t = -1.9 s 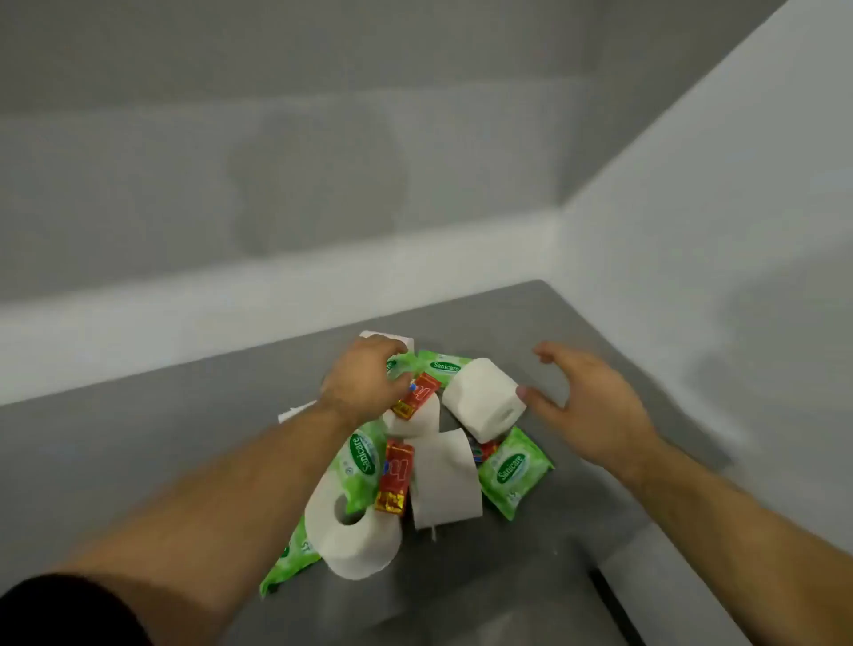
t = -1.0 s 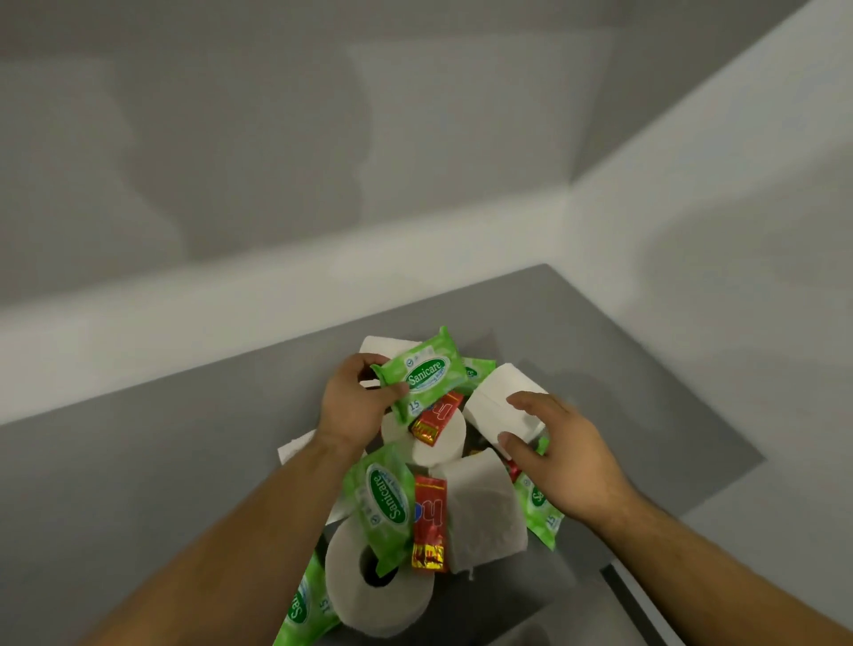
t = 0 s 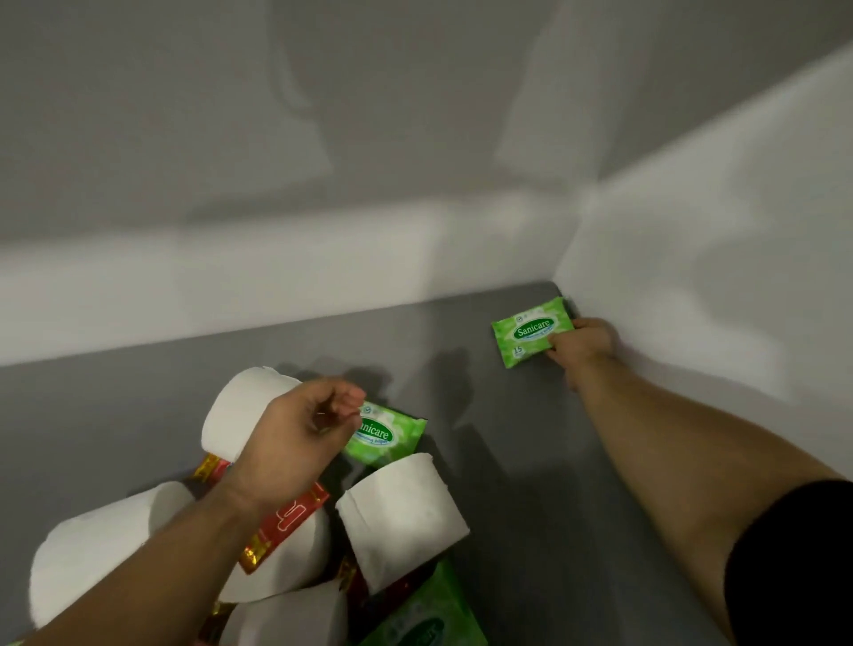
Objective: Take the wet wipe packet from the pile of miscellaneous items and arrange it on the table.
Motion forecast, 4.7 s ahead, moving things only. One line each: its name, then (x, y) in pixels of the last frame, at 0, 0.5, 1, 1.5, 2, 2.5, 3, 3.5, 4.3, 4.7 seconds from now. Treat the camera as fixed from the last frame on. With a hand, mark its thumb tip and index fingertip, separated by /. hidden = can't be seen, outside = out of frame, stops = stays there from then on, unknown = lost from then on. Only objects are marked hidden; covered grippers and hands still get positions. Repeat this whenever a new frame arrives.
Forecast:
white toilet paper roll: (401, 518) (401, 518) (389, 517) (297, 481) (105, 359) (147, 376) (168, 380) stops
red and gold candy wrapper: (283, 525) (283, 525) (283, 525) (283, 525) (283, 525) (283, 525) (283, 525) (292, 511) (472, 586) (623, 607)
left hand: (352, 420)/(361, 399) (326, 433)/(337, 415) (274, 447)/(276, 434) (221, 535)/(247, 423) (109, 413)/(80, 328) (173, 409)/(135, 356) (137, 437)/(128, 418) (273, 561)/(252, 529) (453, 613)/(445, 580) (531, 593)/(542, 560)
right hand: (544, 343)/(553, 333) (540, 339)/(568, 346) (343, 509)/(416, 454) (235, 537)/(347, 408) (156, 472)/(199, 401) (207, 546)/(218, 491) (284, 541)/(283, 517) (309, 573)/(310, 547) (492, 622)/(485, 607) (651, 626)/(638, 604)

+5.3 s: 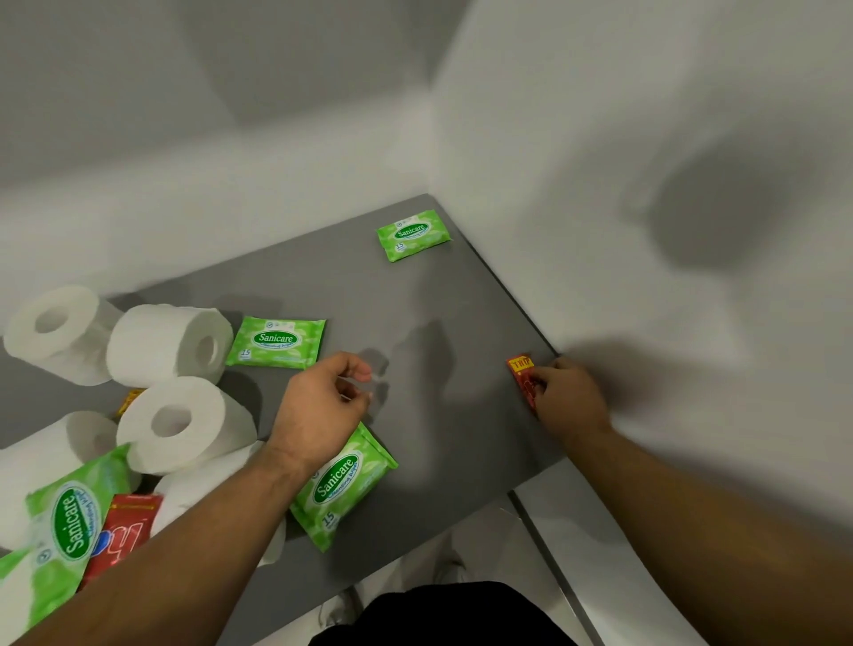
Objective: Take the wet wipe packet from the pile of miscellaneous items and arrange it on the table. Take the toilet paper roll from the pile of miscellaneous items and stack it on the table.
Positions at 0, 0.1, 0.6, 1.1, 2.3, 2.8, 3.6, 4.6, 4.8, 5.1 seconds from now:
green wet wipe packet: (340, 484) (340, 484) (340, 484) (337, 480) (438, 279) (437, 280) (448, 278) stops
green wet wipe packet: (276, 342) (276, 342) (276, 342) (276, 342) (276, 342) (298, 346) (301, 312) (342, 269) stops
left hand: (363, 396)/(369, 378) (362, 399)/(368, 381) (299, 409)/(305, 399) (212, 417)/(216, 405) (264, 356)/(266, 337) (268, 333)/(286, 289) (275, 303)/(283, 289) (241, 301)/(245, 270) (230, 309)/(232, 280) (162, 325)/(167, 305)
right hand: (541, 389)/(533, 379) (541, 388)/(534, 379) (426, 421)/(439, 419) (337, 485)/(366, 442) (454, 275)/(471, 265) (447, 269)/(451, 275) (334, 291)/(346, 281) (372, 257)/(367, 260) (370, 260)/(365, 261) (288, 301)/(312, 321)

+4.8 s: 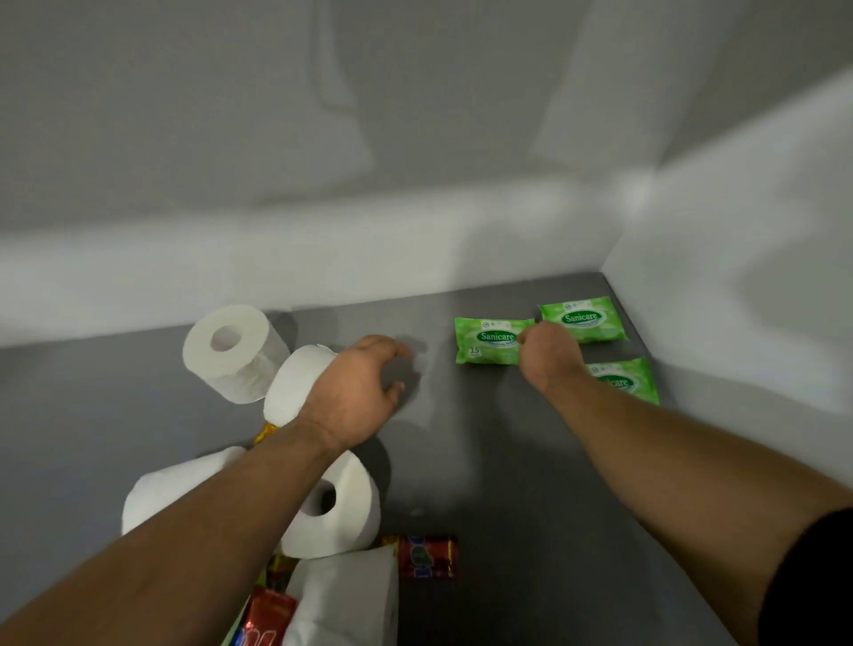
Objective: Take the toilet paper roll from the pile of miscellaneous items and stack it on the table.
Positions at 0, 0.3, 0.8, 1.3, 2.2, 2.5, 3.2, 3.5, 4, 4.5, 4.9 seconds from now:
white toilet paper roll: (300, 382) (300, 382) (298, 397) (315, 338) (315, 339) (325, 342) stops
red and gold candy wrapper: (265, 618) (265, 618) (265, 618) (265, 618) (265, 618) (265, 618) (256, 638) (470, 556) (683, 593) (671, 567) (667, 581)
left hand: (396, 384)/(404, 351) (334, 392)/(342, 370) (198, 437)/(204, 412) (174, 424)/(182, 405) (189, 457)/(202, 430) (203, 566)/(228, 506) (217, 642)/(227, 600) (283, 618)/(283, 595) (469, 597)/(468, 574) (481, 619)/(477, 601) outside/(406, 601)
right hand: (534, 346)/(525, 342) (449, 382)/(467, 411) (289, 387)/(322, 397) (292, 336)/(338, 322) (293, 375)/(317, 336) (296, 481)/(310, 461) (243, 634)/(259, 622) (484, 587)/(495, 544) (706, 625)/(715, 617) (683, 590)/(690, 579) (619, 572)/(621, 580)

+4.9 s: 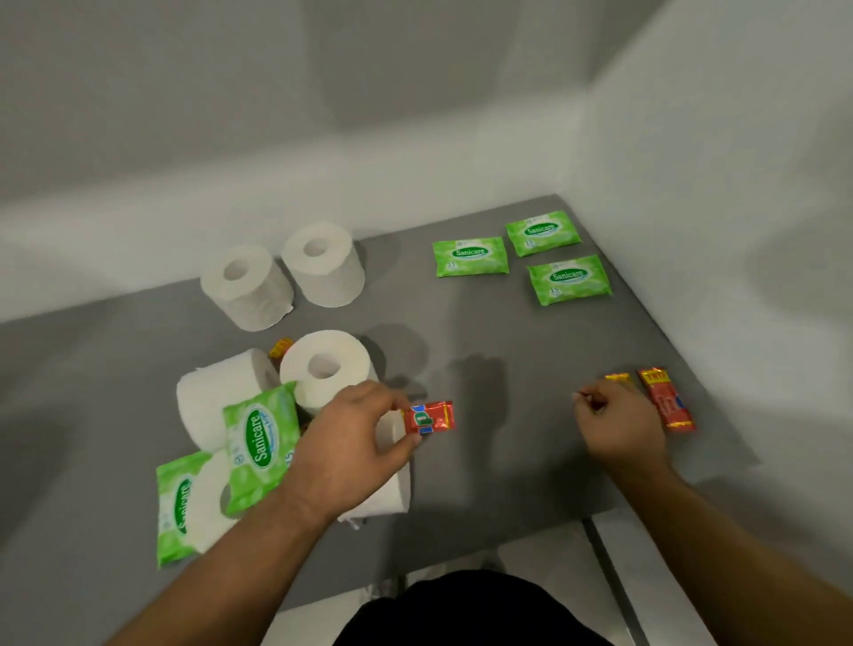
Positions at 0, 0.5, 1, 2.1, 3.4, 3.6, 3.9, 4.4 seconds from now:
green wet wipe packet: (260, 441) (260, 441) (260, 441) (260, 441) (314, 434) (322, 448) (350, 450) (406, 356)
white toilet paper roll: (382, 477) (378, 457) (344, 356) (317, 211) (307, 214) stops
left hand: (422, 435)/(411, 408) (386, 495)/(389, 392) (334, 381)/(303, 308) (249, 324)/(224, 276) (276, 418)/(310, 392) (308, 455)/(342, 421) (324, 439)/(348, 420) (379, 351)/(390, 333)
right hand: (580, 398)/(583, 403) (428, 389)/(426, 387) (321, 325)/(350, 292) (296, 221)/(328, 184) (348, 366)/(381, 336) (365, 399)/(379, 370) (409, 392)/(428, 369) (452, 331)/(447, 340)

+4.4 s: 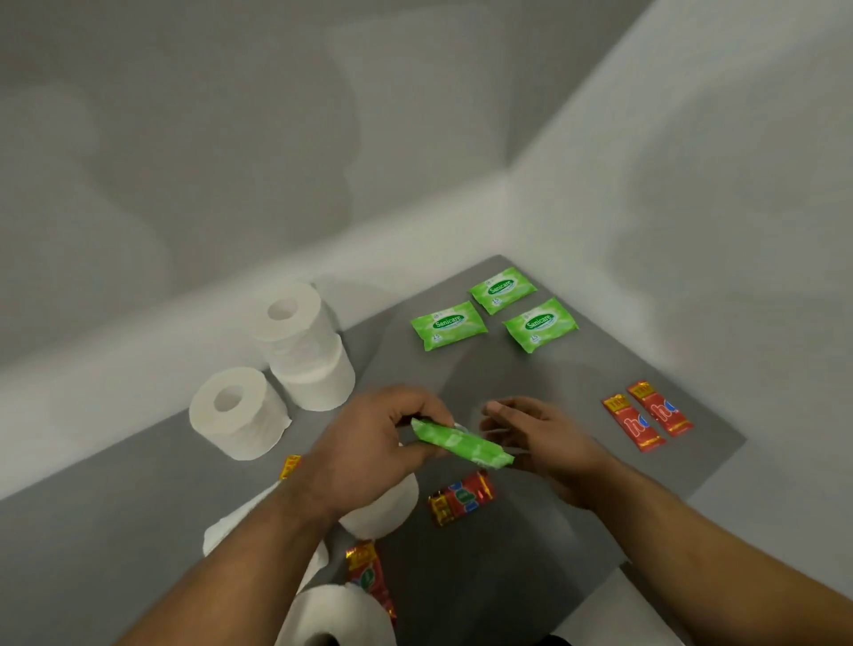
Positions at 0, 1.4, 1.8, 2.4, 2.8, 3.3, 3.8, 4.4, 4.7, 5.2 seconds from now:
green wet wipe packet: (461, 444) (476, 365) stops
white toilet paper roll: (382, 505) (382, 505) (366, 482) (322, 425) (239, 414) (190, 354) (207, 367) stops
white toilet paper roll: (247, 533) (247, 533) (247, 533) (247, 533) (247, 533) (247, 533) (247, 533) (246, 556) (255, 547) (261, 410)
left hand: (441, 448)/(451, 427) (367, 435)/(360, 415) (309, 475)/(306, 460) (300, 492)/(249, 418) (266, 455)/(213, 386) (220, 373)/(149, 345) (241, 405)/(177, 361) (248, 582)/(217, 500) (262, 578)/(227, 516) (266, 444)/(234, 395)
right hand: (489, 406)/(482, 415) (483, 369)/(487, 363) (379, 532)/(359, 468) (310, 465)/(332, 419) (226, 456)/(237, 411) (293, 455)/(294, 423) (306, 481)/(316, 451) (333, 508)/(335, 485) (337, 518)/(342, 494) (239, 438)/(290, 365)

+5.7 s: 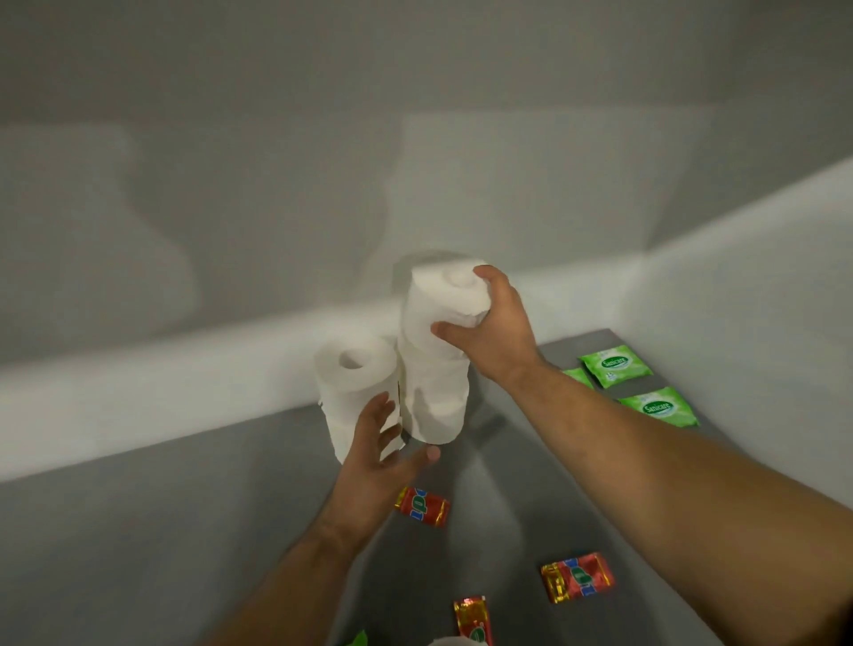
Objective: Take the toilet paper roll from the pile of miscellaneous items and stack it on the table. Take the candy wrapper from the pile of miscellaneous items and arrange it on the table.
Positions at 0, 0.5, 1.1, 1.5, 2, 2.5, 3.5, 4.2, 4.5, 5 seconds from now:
green wet wipe packet: (357, 639) (357, 639) (357, 639) (357, 639) (357, 639) (357, 639) (357, 639) outside outside outside
white toilet paper roll: (457, 641) (457, 641) (457, 641) outside (467, 598) (356, 377) (353, 336) stops
left hand: (440, 442)/(395, 387) (426, 473)/(389, 424) (425, 564)/(402, 513) (428, 616)/(399, 551) (453, 644)/(425, 540) (392, 421)/(328, 354) (377, 436)/(305, 383) outside/(339, 643) outside (544, 590)/(537, 520)
right hand: (433, 326)/(476, 270) (422, 341)/(458, 279) (485, 641)/(489, 580) outside outside/(472, 550) (467, 500)/(484, 428) (477, 547)/(486, 500) (441, 629)/(446, 583) (464, 636)/(468, 584) (582, 590)/(575, 554)

